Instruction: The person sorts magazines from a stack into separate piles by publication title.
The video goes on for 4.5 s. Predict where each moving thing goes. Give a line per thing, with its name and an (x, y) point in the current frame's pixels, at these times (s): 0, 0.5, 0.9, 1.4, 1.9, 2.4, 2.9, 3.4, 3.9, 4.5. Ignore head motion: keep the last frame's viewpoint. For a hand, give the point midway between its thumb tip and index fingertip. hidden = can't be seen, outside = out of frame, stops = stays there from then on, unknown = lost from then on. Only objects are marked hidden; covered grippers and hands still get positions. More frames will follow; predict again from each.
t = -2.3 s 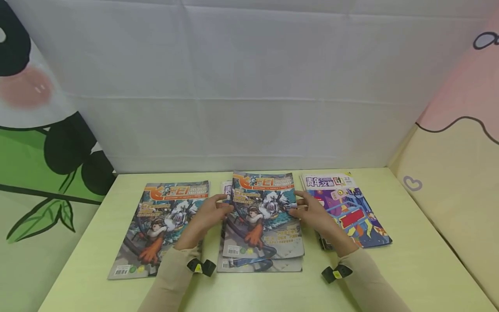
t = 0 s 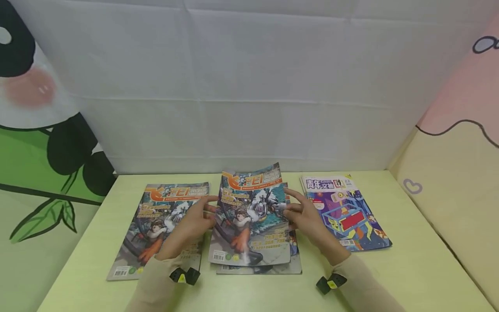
gray comic magazine with orange title: (250, 216) (223, 217) (203, 220) (183, 225) (170, 227) stops
left hand: (210, 209) (181, 209) (161, 210) (142, 211) (130, 215) (130, 218) (129, 216) (128, 215) (128, 214) (134, 201)
right hand: (277, 199) (253, 199) (235, 201) (215, 206) (202, 208) (203, 211) (203, 212) (201, 213) (199, 216) (205, 206)

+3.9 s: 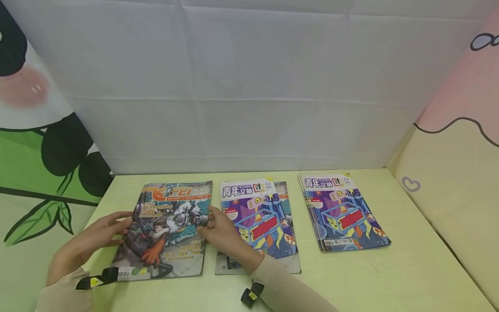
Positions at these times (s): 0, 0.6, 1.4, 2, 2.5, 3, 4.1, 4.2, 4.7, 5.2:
purple illustrated magazine: (255, 221) (255, 221) (255, 221) (255, 221) (255, 221) (255, 219) (264, 220) (265, 220) (267, 221) (270, 221)
left hand: (125, 215) (132, 201) (180, 196) (206, 189) (212, 195) (218, 203) (226, 208) (227, 209) (228, 213) (231, 213)
right hand: (197, 216) (203, 206) (256, 189) (277, 189) (282, 191) (280, 199) (279, 202) (280, 201) (280, 206) (281, 207)

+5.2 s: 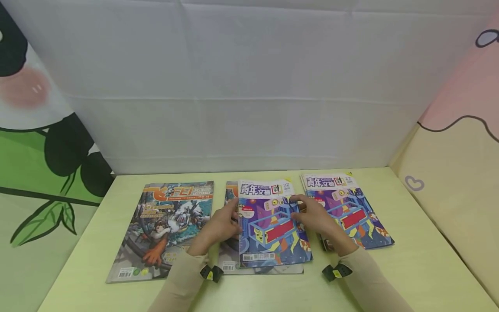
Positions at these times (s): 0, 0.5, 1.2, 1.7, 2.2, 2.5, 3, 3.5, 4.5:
purple illustrated magazine: (271, 222) (272, 221) (272, 221) (273, 220) (279, 215) (289, 209) (313, 199) (335, 198) (348, 207)
left hand: (233, 213) (234, 213) (234, 213) (235, 213) (243, 211) (253, 206) (274, 200) (293, 201) (313, 210)
right hand: (283, 207) (286, 208) (286, 211) (287, 208) (294, 200) (304, 195) (326, 184) (348, 183) (360, 192)

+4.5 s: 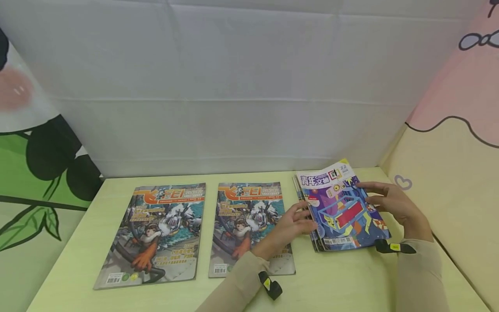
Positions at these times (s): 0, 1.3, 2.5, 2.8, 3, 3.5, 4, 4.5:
left hand: (305, 211) (306, 215) (272, 210) (259, 206) (251, 205) (231, 197) (215, 194) (211, 198)
right hand: (351, 192) (351, 196) (337, 187) (328, 185) (321, 185) (300, 188) (283, 196) (280, 199)

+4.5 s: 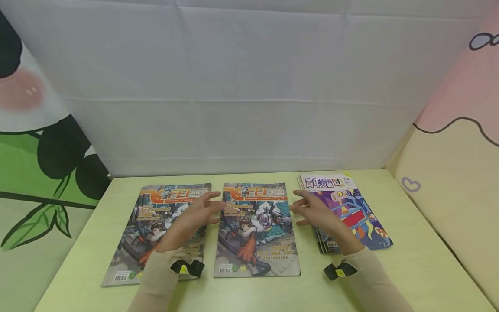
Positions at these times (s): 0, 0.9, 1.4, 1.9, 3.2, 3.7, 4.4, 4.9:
left hand: (216, 198) (216, 201) (216, 201) (216, 201) (224, 214) (224, 216) (223, 214) (221, 212)
right hand: (285, 199) (285, 200) (285, 200) (282, 201) (278, 207) (279, 207) (281, 205) (281, 202)

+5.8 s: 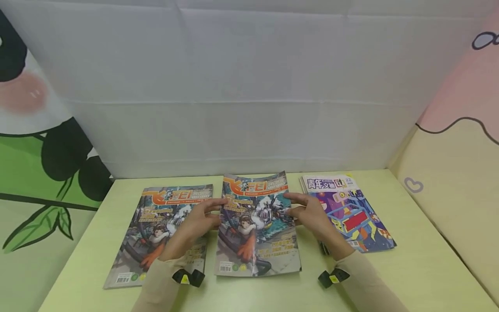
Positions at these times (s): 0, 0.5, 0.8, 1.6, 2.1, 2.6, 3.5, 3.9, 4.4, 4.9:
gray comic magazine with orange title: (257, 224) (235, 226) (219, 227) (191, 227) (181, 230) (182, 231) (173, 231) (173, 230) (173, 230) hidden
left hand: (217, 210) (198, 210) (182, 212) (155, 207) (145, 209) (144, 211) (135, 213) stops
right hand: (277, 203) (260, 205) (246, 205) (217, 203) (207, 208) (210, 212) (203, 214) stops

